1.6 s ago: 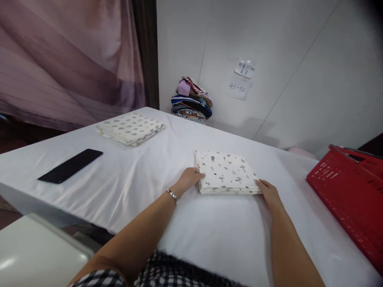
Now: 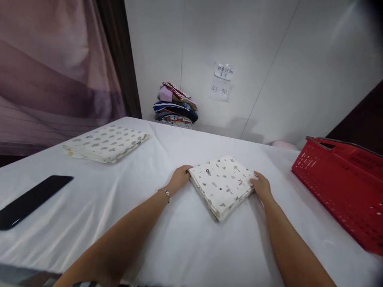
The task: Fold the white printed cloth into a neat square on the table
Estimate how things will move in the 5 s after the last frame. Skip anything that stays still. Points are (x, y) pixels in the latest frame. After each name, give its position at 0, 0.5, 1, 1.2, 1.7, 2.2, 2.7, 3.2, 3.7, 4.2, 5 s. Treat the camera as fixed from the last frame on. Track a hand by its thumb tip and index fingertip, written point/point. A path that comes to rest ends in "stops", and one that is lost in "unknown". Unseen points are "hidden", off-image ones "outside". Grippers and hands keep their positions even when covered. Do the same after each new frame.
white cloth with small plant and animal prints: (221, 185) (208, 180) (209, 174) (209, 176) (209, 176) (209, 176) (209, 176) (211, 174) (209, 174) (210, 170) (206, 167)
left hand: (187, 174)/(194, 170) (174, 184)/(180, 177) (176, 188)/(189, 180) (176, 188)/(190, 180) (187, 195)/(199, 188) (202, 198)/(217, 195) (208, 198)/(219, 193) (208, 189)/(222, 178) (211, 199)/(224, 188) (218, 178)/(226, 171) (211, 138)/(212, 127)
right hand: (251, 179)/(252, 172) (231, 163)/(232, 158) (201, 207)/(199, 189) (205, 210)/(203, 192) (223, 201)/(223, 189) (234, 198)/(234, 190) (239, 201)/(239, 194) (235, 203)/(226, 203) (236, 201)/(229, 196) (233, 202)/(232, 194) (267, 204)/(271, 183)

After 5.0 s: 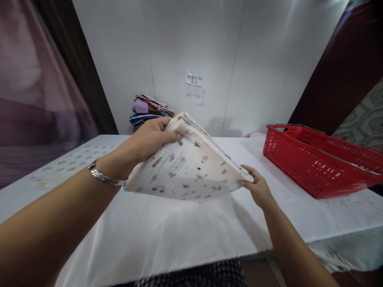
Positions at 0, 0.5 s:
white cloth with small plant and animal prints: (187, 163) (195, 183)
left hand: (183, 138)/(184, 130) (174, 166)/(172, 167)
right hand: (239, 181)/(241, 166) (219, 160)/(221, 155)

